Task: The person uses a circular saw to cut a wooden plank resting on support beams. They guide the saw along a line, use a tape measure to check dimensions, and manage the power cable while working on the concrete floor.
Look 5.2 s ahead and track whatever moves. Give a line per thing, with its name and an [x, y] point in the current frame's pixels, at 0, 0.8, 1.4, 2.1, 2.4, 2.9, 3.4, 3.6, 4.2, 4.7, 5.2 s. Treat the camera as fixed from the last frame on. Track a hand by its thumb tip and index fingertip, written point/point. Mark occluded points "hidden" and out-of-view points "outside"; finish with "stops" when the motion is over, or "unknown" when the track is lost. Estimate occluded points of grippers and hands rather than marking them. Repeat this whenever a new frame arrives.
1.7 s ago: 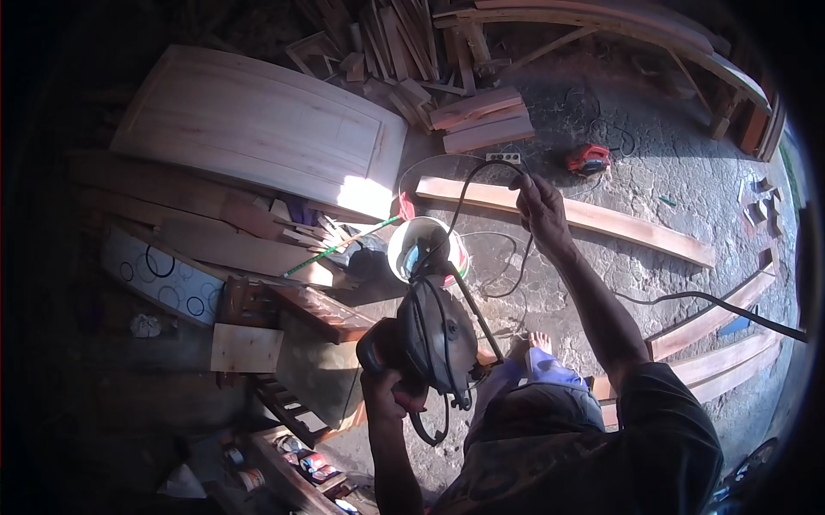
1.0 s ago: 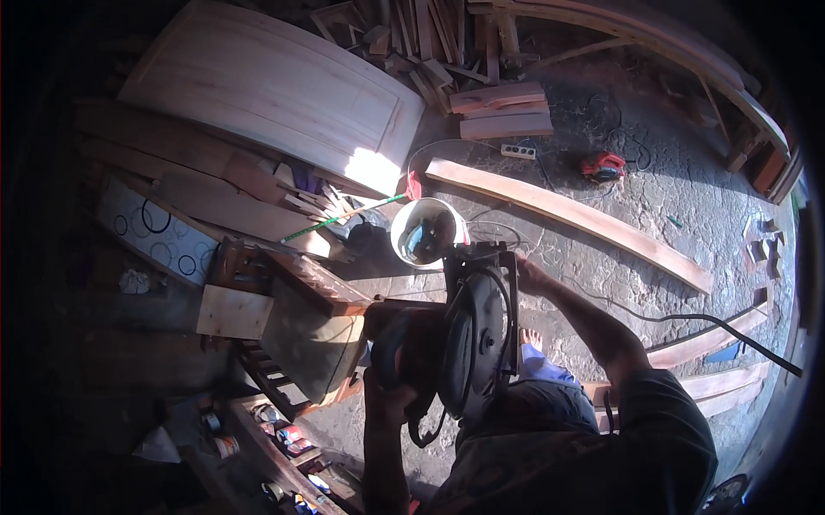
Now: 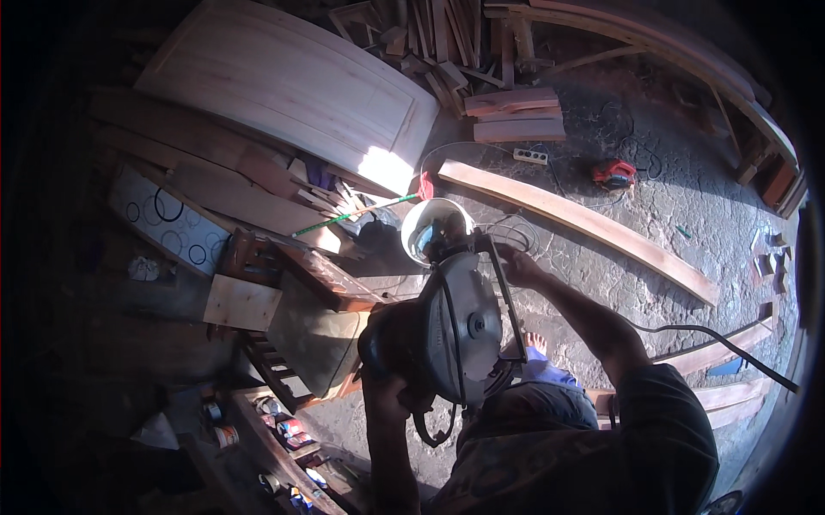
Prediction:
circular saw: [441, 328] [404, 312] [404, 348] [443, 352] [456, 351] [478, 313] [522, 302] [516, 314] [515, 339] [502, 329] [473, 268]
wooden saw guide with metal bar: hidden hidden hidden hidden hidden hidden [389, 328] [389, 328] [409, 332] [405, 331] [386, 333]
black power cord: [511, 247] [460, 349] [437, 221] [485, 289] [475, 265] [505, 250] stops
left hand: [404, 370]/[403, 340] [372, 334]/[377, 331] [389, 375]/[394, 369] [427, 381]/[431, 370] [451, 380]/[449, 366] [490, 326]/[487, 321] [541, 304]/[543, 308] [537, 331]/[534, 319] [426, 343]/[422, 342] [420, 330]/[419, 332] [393, 341]/[395, 342]
right hand: [492, 265]/[482, 248] [456, 364]/[446, 357] [452, 234]/[445, 231] [488, 290]/[481, 280] [474, 254]/[475, 254] [509, 279]/[502, 258] [530, 311]/[528, 300] [531, 315]/[526, 312] [517, 355]/[520, 351] [486, 354]/[502, 345] [461, 288]/[472, 278]

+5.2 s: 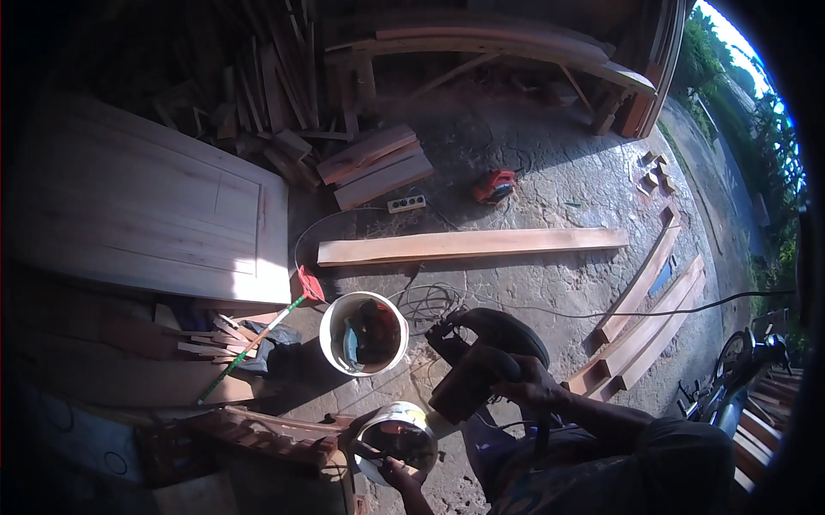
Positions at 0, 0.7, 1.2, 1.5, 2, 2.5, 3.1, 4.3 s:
circular saw: [490, 360] [609, 62] [649, 70] [631, 53] [611, 78] [653, 70] [703, 138] [678, 117]
wooden saw guide with metal bar: [376, 457] [358, 294] [452, 38] outside outside [466, 4] [518, 34] [526, 21]
left hand: [385, 458]/[385, 456] [379, 299]/[349, 308] [461, 43]/[440, 42] outside outside outside [529, 17]/[509, 27] [536, 30]/[506, 25]
right hand: [495, 390]/[490, 370] [635, 121]/[631, 97] [664, 116]/[671, 97] [657, 97]/[648, 74] [655, 113]/[637, 104] [655, 95]/[662, 82] [712, 162]/[716, 156] [693, 158]/[689, 144]

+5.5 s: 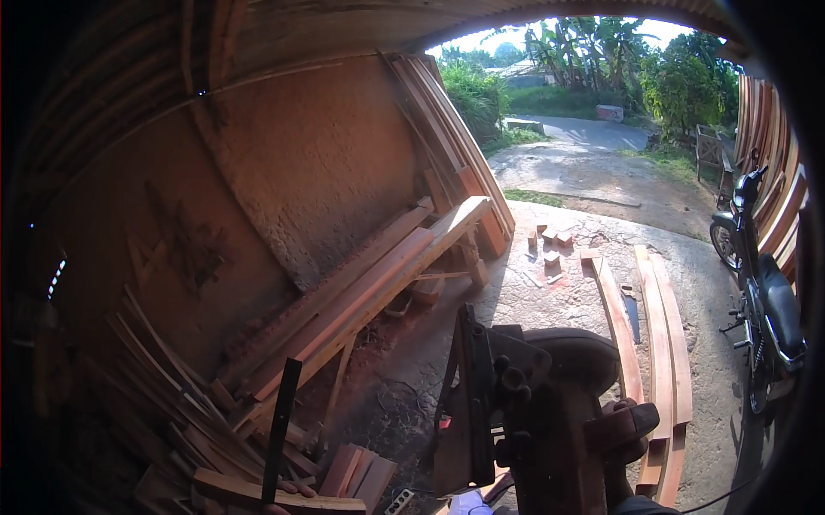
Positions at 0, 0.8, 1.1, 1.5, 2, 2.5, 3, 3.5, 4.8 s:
circular saw: [548, 406] [532, 403] [538, 405] [521, 413] [489, 359] [427, 297] [406, 268] [407, 258] [389, 319]
wooden saw guide with metal bar: [273, 492] [325, 507] outside [353, 482] [379, 398] [379, 333] [364, 274] [380, 271] [375, 341]
black power cord: hidden hidden hidden hidden hidden hidden hidden [499, 330] outside
left hand: [265, 507]/[269, 478] outside/[306, 487] outside/[296, 493] [372, 478]/[343, 468] [390, 392]/[381, 393] [389, 327]/[374, 334] [417, 317]/[409, 325] [439, 308]/[446, 312] unknown
right hand: [559, 431]/[555, 397] [552, 465]/[556, 420] [552, 457]/[568, 416] [549, 462]/[551, 418] [523, 402]/[514, 366] [450, 317]/[438, 297] [420, 271]/[415, 263] [423, 246]/[421, 249] [393, 302]/[385, 306]

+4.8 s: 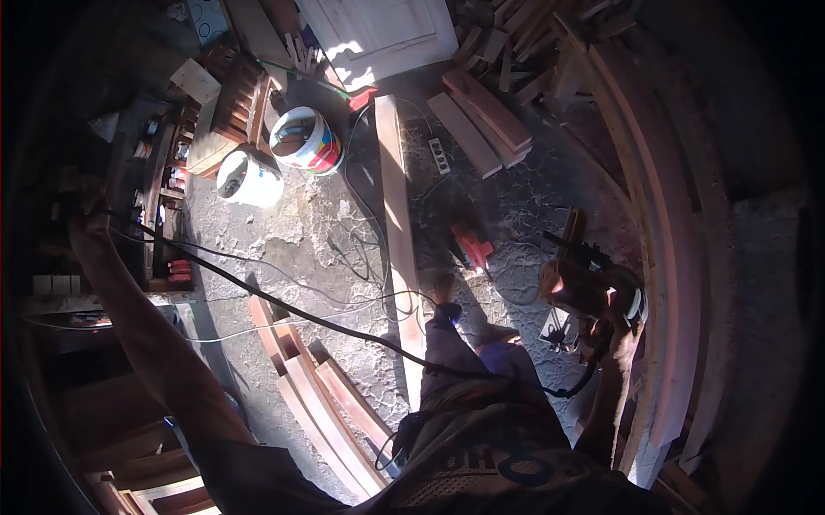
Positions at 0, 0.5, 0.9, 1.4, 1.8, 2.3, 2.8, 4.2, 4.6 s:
circular saw: [590, 286] [553, 281] [531, 286] [536, 305] [552, 306] [575, 319] [550, 323] [508, 301] [534, 297]
wooden saw guide with metal bar: [572, 238] [523, 245] [491, 255] [495, 281] [506, 286] [532, 299] [513, 300] [474, 279] [506, 265]
black power cord: [168, 241] [206, 469] [257, 487] [456, 495] [388, 328] [409, 350] [362, 332] [91, 305] [144, 258]
left hand: [79, 190]/[80, 190] [109, 424]/[112, 410] [211, 510]/[219, 512] [447, 501]/[445, 506] [400, 336]/[383, 325] [413, 366]/[404, 358] [360, 345]/[363, 346] unknown
right hand: [608, 313]/[614, 297] [566, 284]/[572, 262] [543, 302]/[547, 284] [550, 316]/[537, 291] [566, 315]/[556, 289] [589, 333]/[574, 313] [565, 332]/[555, 305] [506, 315]/[507, 294] [539, 310]/[539, 294]

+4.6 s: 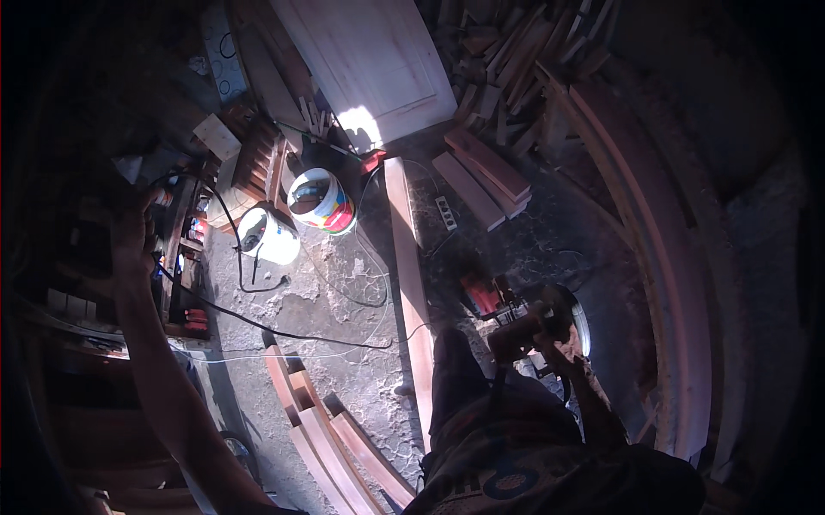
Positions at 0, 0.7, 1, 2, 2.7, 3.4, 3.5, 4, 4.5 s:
circular saw: [535, 328] [525, 289] [503, 280] [506, 293] [504, 291] [502, 290] [502, 291] [500, 294] [516, 268]
wooden saw guide with metal bar: [505, 303] [498, 265] [483, 258] [492, 282] [493, 278] [491, 278] [491, 279] [489, 278] [502, 223]
black power cord: [174, 281] [380, 237] [389, 299] [417, 265] [415, 262] [415, 269] [415, 265] [414, 267] [437, 255]
left hand: [150, 192]/[156, 193] [369, 240]/[372, 243] [377, 305]/[378, 307] [430, 239]/[429, 243] [428, 229]/[426, 233] [428, 231]/[427, 234] [428, 230]/[427, 233] [428, 232]/[424, 230] [427, 295]/[429, 297]
right hand: [541, 340]/[540, 326] [519, 304]/[523, 287] [503, 292]/[511, 281] [499, 299]/[512, 293] [496, 296]/[510, 293] [495, 295]/[511, 291] [495, 296]/[511, 291] [487, 300]/[503, 299] [503, 296]/[522, 270]

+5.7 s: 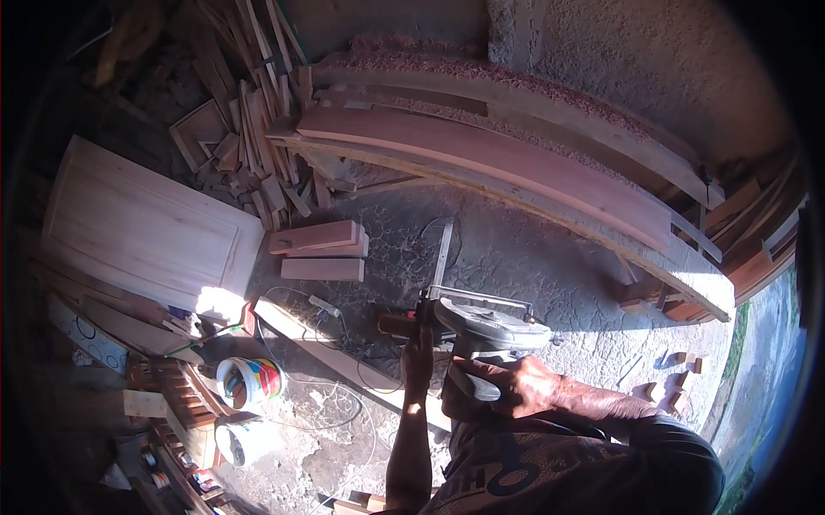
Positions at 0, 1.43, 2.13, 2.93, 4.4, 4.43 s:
circular saw: [483, 345] [629, 186] [603, 188] stops
wooden saw guide with metal bar: [419, 324] [608, 124] [572, 133] [608, 128] stops
left hand: [426, 329]/[421, 328] [578, 120]/[586, 131] [538, 134]/[543, 142] [585, 176]/[563, 168] stops
right hand: [502, 403]/[466, 356] [621, 237]/[610, 222] [613, 250]/[609, 230] [663, 178]/[658, 176] [663, 210]/[662, 231] [663, 210]/[662, 231]

